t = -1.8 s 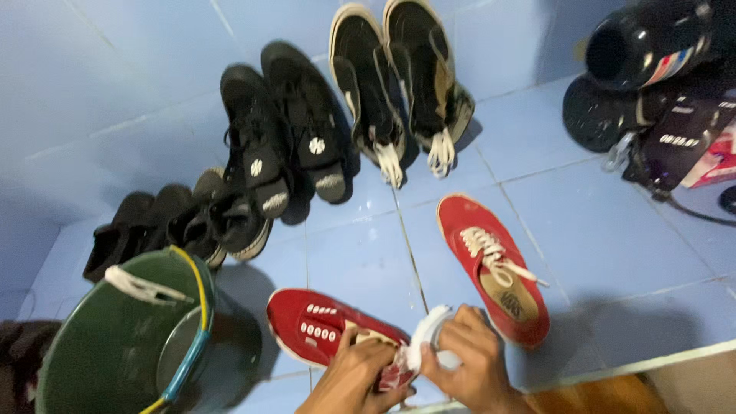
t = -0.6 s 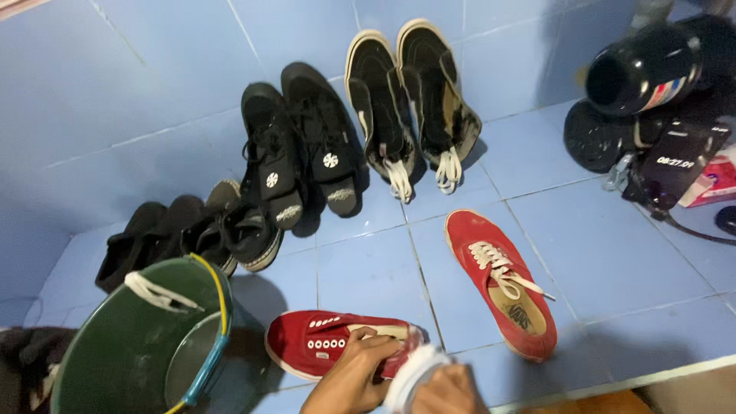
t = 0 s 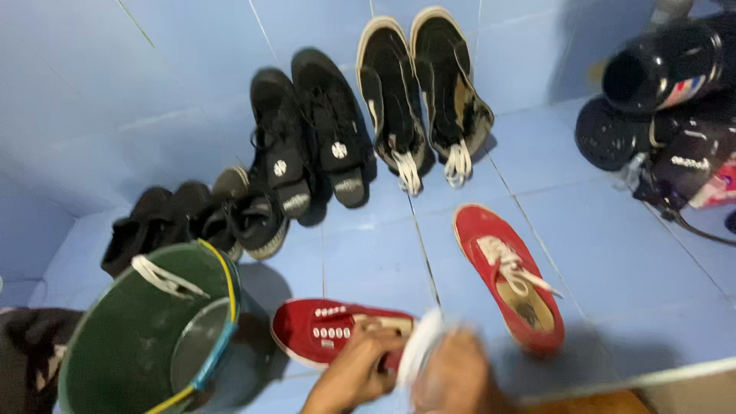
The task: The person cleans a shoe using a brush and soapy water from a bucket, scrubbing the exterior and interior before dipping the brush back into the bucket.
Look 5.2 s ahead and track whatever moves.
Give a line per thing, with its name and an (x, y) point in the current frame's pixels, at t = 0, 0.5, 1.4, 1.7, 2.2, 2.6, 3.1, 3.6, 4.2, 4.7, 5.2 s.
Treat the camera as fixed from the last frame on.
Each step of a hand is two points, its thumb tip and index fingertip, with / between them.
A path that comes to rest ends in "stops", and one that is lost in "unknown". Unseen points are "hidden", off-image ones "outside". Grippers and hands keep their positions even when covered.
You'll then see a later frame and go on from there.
white scrub brush: (422, 351) (408, 355) (418, 369) (438, 330) (424, 324) (425, 316) (425, 320) (414, 336) (424, 308) (408, 327) (430, 337)
left hand: (397, 385)/(407, 366) (393, 388)/(416, 351) (397, 379)/(413, 345) (384, 380)/(409, 341) (390, 376)/(400, 328) (395, 367)/(400, 320) (386, 359)/(405, 318) (379, 358)/(413, 308) (377, 369)/(406, 305) (394, 365)/(408, 301) (366, 370)/(390, 325)
right hand: (424, 369)/(439, 359) (406, 362)/(415, 365) (415, 372)/(425, 389) (428, 350)/(436, 355) (413, 338)/(433, 357) (405, 351)/(417, 363) (412, 334)/(420, 348) (405, 353)/(414, 356) (409, 327)/(425, 347) (402, 340)/(403, 356) (422, 349)/(441, 355)

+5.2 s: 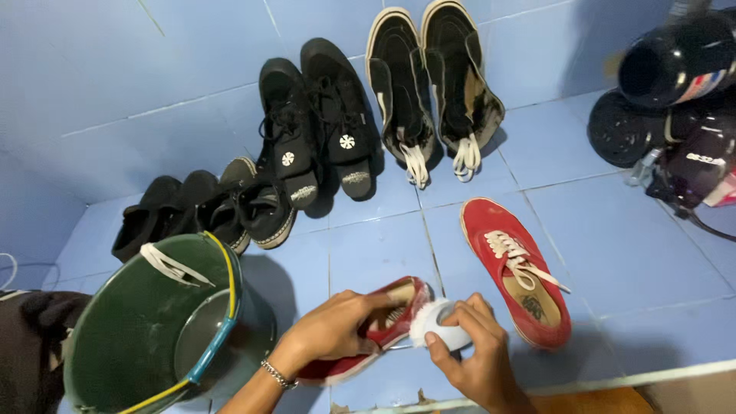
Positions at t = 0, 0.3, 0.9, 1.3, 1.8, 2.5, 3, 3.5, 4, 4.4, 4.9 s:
red canvas shoe without laces: (359, 332) (358, 339) (361, 343) (361, 341) (359, 345) (366, 330) (363, 330) (353, 322) (350, 321) (354, 299) (358, 307)
white scrub brush: (439, 325) (437, 314) (407, 325) (413, 316) (402, 327) (478, 334) (415, 393) (404, 376) (390, 355) (383, 381) (358, 355)
left hand: (375, 357)/(399, 313) (382, 373)/(379, 342) (374, 372)/(415, 329) (368, 377)/(408, 337) (372, 371)/(389, 346) (369, 372)/(381, 362) (382, 408)/(367, 407) (369, 391)/(356, 396) (338, 395)/(346, 389) (297, 340)/(331, 375) (316, 343)/(331, 382)
right hand: (431, 337)/(450, 343) (418, 334)/(436, 332) (394, 345)/(403, 331) (385, 347)/(399, 341) (385, 339)/(398, 336) (483, 344)/(494, 354) (433, 377)/(436, 374) unknown

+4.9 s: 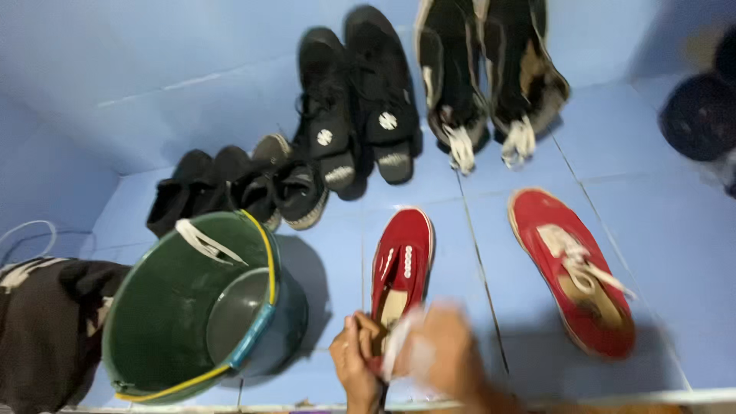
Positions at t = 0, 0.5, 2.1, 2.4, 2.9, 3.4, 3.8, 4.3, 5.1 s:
red canvas shoe without laces: (399, 290) (409, 286) (427, 289) (426, 299) (427, 294) (428, 291) (415, 295) (416, 287) (403, 300)
white scrub brush: (405, 344) (420, 320) (436, 330) (413, 369) (408, 363) (435, 335) (447, 341) (448, 320) (417, 335)
left hand: (354, 323)/(367, 364) (354, 321)/(378, 361) (354, 328)/(388, 349) (357, 331)/(388, 354) (356, 330)/(392, 352) (355, 328)/(388, 364) (344, 308)/(372, 353) (347, 303)/(374, 345) (315, 314)/(337, 358)
right hand: (397, 340)/(413, 359) (411, 338)/(421, 346) (424, 345)/(436, 365) (423, 356)/(432, 360) (402, 369)/(426, 382) (427, 375)/(434, 369) (434, 349)/(461, 371) (440, 346)/(443, 344) unknown

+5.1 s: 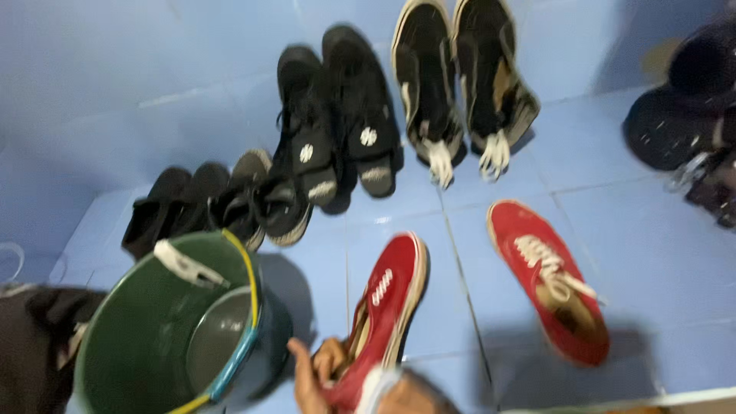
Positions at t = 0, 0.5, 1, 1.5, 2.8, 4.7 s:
red canvas shoe without laces: (383, 321) (378, 312) (377, 317) (378, 323) (378, 319) (364, 317)
white scrub brush: (397, 357) (373, 372) (385, 355) (390, 332) (436, 319) (371, 365)
left hand: (295, 343)/(320, 387) (300, 337)/(330, 370) (294, 355)/(324, 393) (296, 364)/(323, 399) (376, 320)/(377, 342) (356, 311)/(363, 340)

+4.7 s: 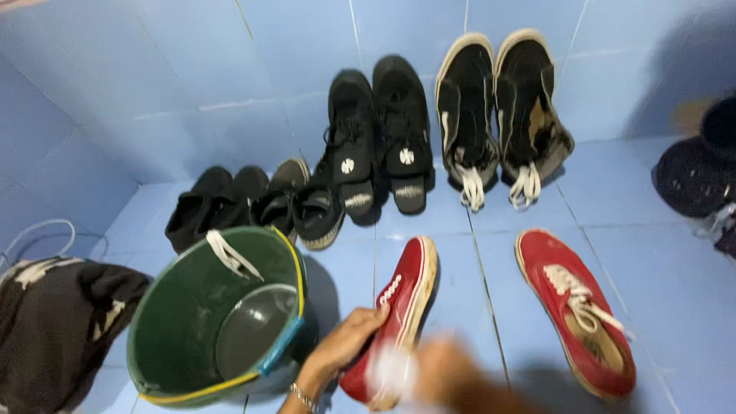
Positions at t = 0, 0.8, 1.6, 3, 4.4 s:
red canvas shoe without laces: (394, 322) (403, 320) (418, 332) (428, 366) (428, 352)
white scrub brush: (393, 371) (402, 370) (502, 337) (511, 337) (461, 303)
left hand: (388, 315)/(392, 344) (386, 304)/(379, 344) outside/(371, 381) (460, 351)/(440, 351) (413, 268)/(446, 300)
right hand: (402, 347)/(428, 347) (375, 373)/(404, 387) (505, 330)/(520, 353) (511, 349)/(513, 352) (452, 341)/(440, 316)

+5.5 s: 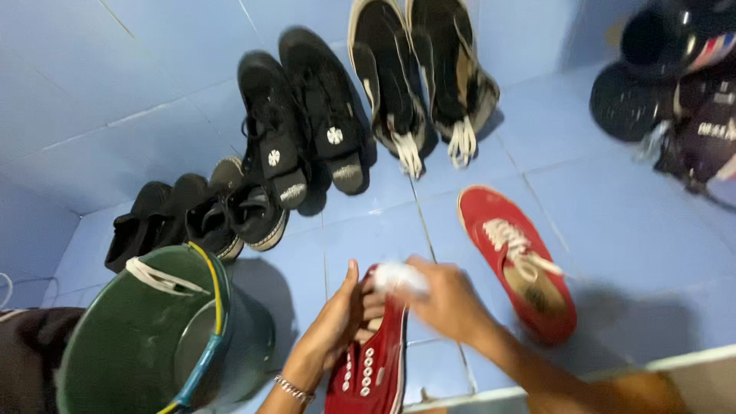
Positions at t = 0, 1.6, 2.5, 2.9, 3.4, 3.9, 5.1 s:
red canvas shoe without laces: (370, 348) (343, 356) (355, 350) (347, 347) (340, 355) (344, 360) (337, 363)
white scrub brush: (399, 281) (427, 323) (420, 348) (423, 303) (416, 355) (422, 307) (388, 375)
left hand: (355, 271)/(396, 290) (402, 307)/(402, 335) (394, 277)/(389, 299) (394, 296)/(402, 320) (394, 295)/(383, 331) (393, 297)/(381, 331) (391, 318)/(386, 350)
right hand: (387, 327)/(394, 310) (437, 302)/(430, 291) (440, 271)/(432, 268) (434, 281)/(430, 282) (429, 330)/(417, 328) (435, 285)/(426, 282) (395, 401)/outside

